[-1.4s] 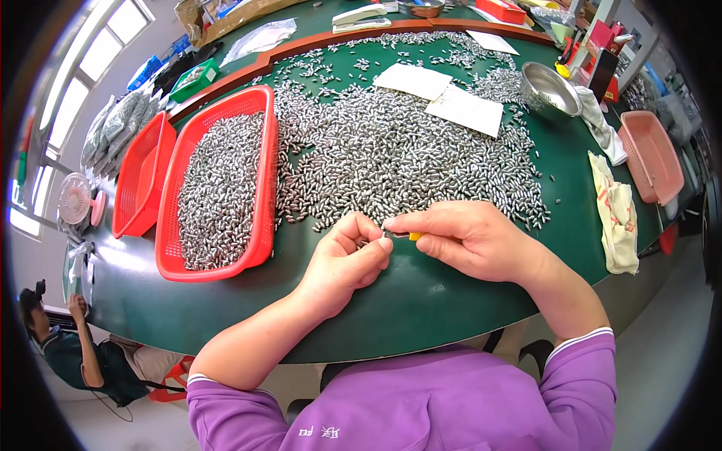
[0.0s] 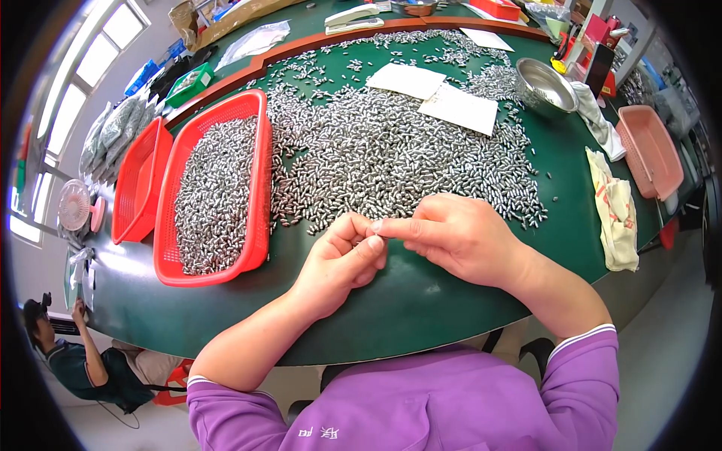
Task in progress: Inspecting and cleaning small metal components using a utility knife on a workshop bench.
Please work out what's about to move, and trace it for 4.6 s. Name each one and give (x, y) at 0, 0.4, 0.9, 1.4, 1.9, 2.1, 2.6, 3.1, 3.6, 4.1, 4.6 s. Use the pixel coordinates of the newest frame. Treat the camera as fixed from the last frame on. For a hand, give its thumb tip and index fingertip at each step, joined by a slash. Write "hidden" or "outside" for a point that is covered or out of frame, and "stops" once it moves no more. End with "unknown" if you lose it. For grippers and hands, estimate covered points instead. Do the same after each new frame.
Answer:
yellow utility knife: hidden (408, 235) (413, 243) (411, 237) (418, 240) (414, 240) (447, 174) (496, 154) (463, 171) (482, 178) (482, 178)
handful of small silver metal pieces: hidden (360, 248) (362, 249) (363, 249) (362, 249) (362, 249) (372, 242) (382, 235) (384, 239) (385, 242) (387, 245)
left hand: (377, 239)/(375, 237) (382, 243)/(377, 243) (387, 248)/(378, 247) (387, 246)/(379, 247) (384, 244)/(383, 246) (384, 243)/(383, 246) (382, 242)/(385, 244) (380, 239)/(392, 243) (379, 237)/(392, 247) (379, 239)/(392, 258) (384, 244)/(393, 252)
right hand: (414, 244)/(382, 225) (417, 242)/(390, 221) (416, 252)/(393, 235) (421, 245)/(391, 228) (420, 250)/(390, 233) (419, 251)/(389, 231) (438, 190)/(426, 155) (463, 156)/(474, 149) (450, 177)/(447, 155) (404, 253)/(401, 242) (412, 225)/(416, 224)

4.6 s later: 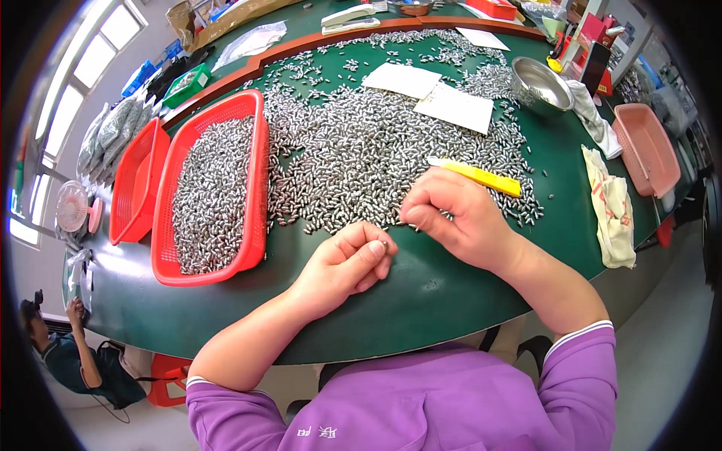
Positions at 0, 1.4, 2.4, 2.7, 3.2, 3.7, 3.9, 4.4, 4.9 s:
yellow utility knife: (478, 176) (478, 176) (437, 226) (422, 253) (418, 263) stops
left hand: (381, 242)/(390, 250) (376, 236)/(387, 239) (376, 262)/(368, 250) (373, 261)/(369, 253) (372, 261)/(363, 259) unknown
right hand: (408, 223)/(412, 222) (406, 238)/(398, 228) (439, 235)/(424, 205) (421, 261)/(410, 242) (409, 267)/(402, 253) stops

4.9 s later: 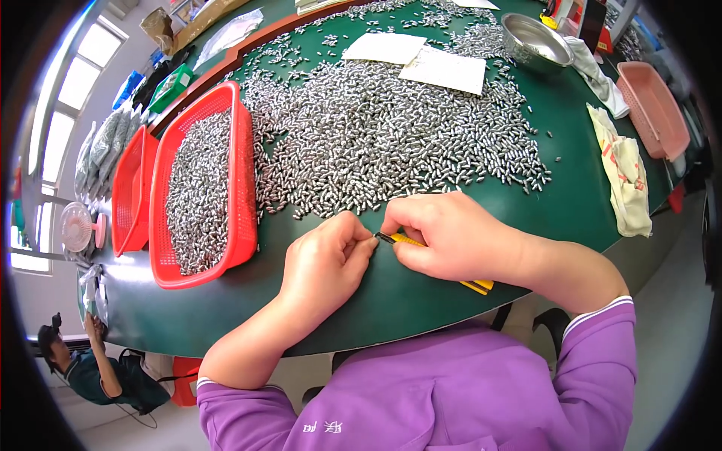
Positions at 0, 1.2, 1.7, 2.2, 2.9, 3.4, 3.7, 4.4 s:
yellow utility knife: (415, 242) (411, 239) (451, 132) (478, 139) stops
handful of small silver metal pieces: hidden hidden (362, 217) (349, 231) hidden hidden hidden hidden
left hand: (370, 244)/(356, 244) (367, 242)/(353, 242) (355, 215)/(363, 218) (341, 207)/(353, 216) (363, 216)/(371, 212) (366, 219)/(373, 218) (366, 220)/(374, 218) (378, 230)/(381, 227)
right hand: (405, 245)/(395, 230) (402, 241)/(391, 229) (441, 133)/(435, 115) (407, 204)/(404, 196) (404, 209)/(403, 199) (390, 210)/(391, 198) (394, 209)/(390, 197) (393, 224)/(366, 204)

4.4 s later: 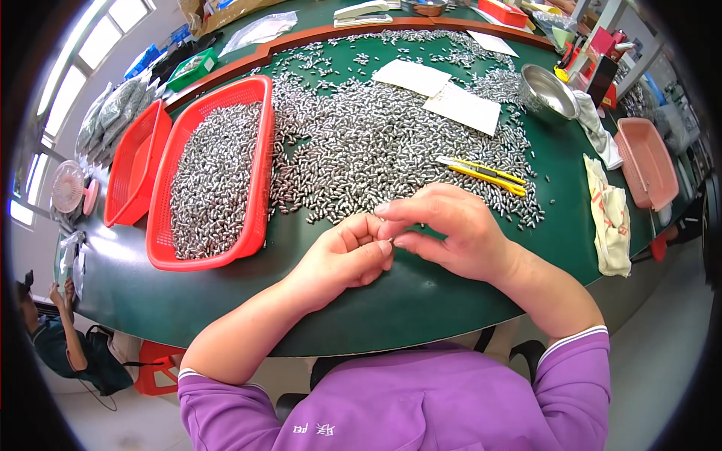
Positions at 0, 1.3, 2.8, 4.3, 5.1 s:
left hand: (389, 243)/(390, 241) (366, 225)/(378, 223) (363, 229)/(387, 220) (383, 234)/(389, 238) (371, 230)/(385, 225)
right hand: (403, 239)/(387, 216) (404, 231)/(399, 222) (404, 231)/(402, 219) (404, 221)/(394, 212) (423, 216)/(423, 210)

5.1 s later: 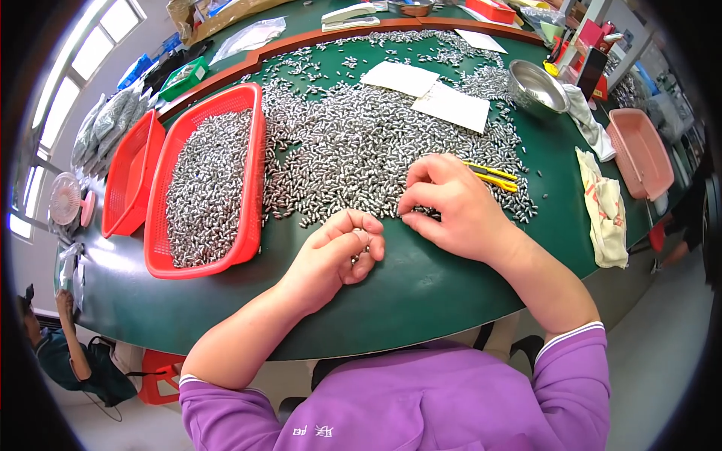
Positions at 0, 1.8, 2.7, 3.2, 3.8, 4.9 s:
left hand: (363, 232)/(377, 227) (372, 235)/(380, 243) (378, 243)/(383, 242) (377, 238)/(383, 243) (364, 238)/(383, 238) (374, 235)/(382, 241)
right hand: (415, 216)/(414, 210) (407, 199)/(397, 186) (394, 237)/(395, 227) (396, 229)/(388, 218) (410, 220)/(408, 213) (397, 240)/(389, 231)

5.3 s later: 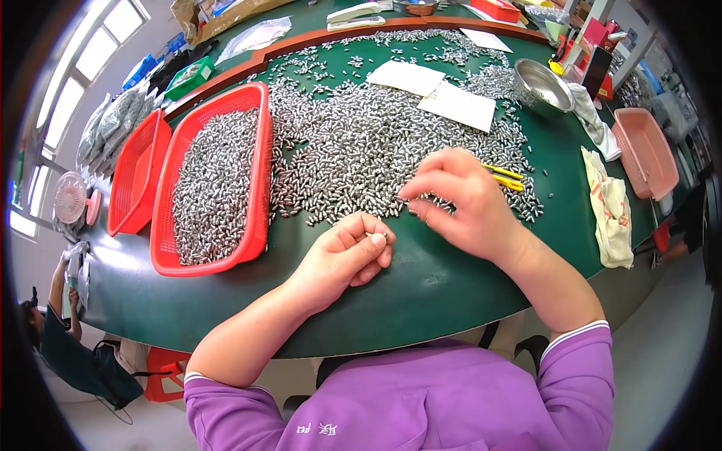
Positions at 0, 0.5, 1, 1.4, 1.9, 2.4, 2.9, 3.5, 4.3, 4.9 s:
yellow utility knife: (496, 175) (469, 165) (494, 123) (460, 287) (425, 296) (419, 298) (418, 291) (419, 296) (467, 233) (496, 189)
left hand: (380, 234)/(387, 238) (288, 170)/(295, 166) (225, 179)/(219, 176) (368, 263)/(363, 257) (368, 263)/(363, 259) (368, 264)/(361, 264) (366, 265)/(358, 265) (366, 265)/(358, 265) (344, 226)/(342, 223) (330, 223)/(337, 218)
right hand: (419, 208)/(414, 195) (469, 170)/(474, 158) (476, 131)/(485, 113) (452, 284)/(449, 265) (418, 294)/(412, 271) (411, 295)/(404, 272) (411, 292)/(398, 271) (409, 293)/(401, 271) (430, 173)/(428, 158) (402, 180)/(410, 174)

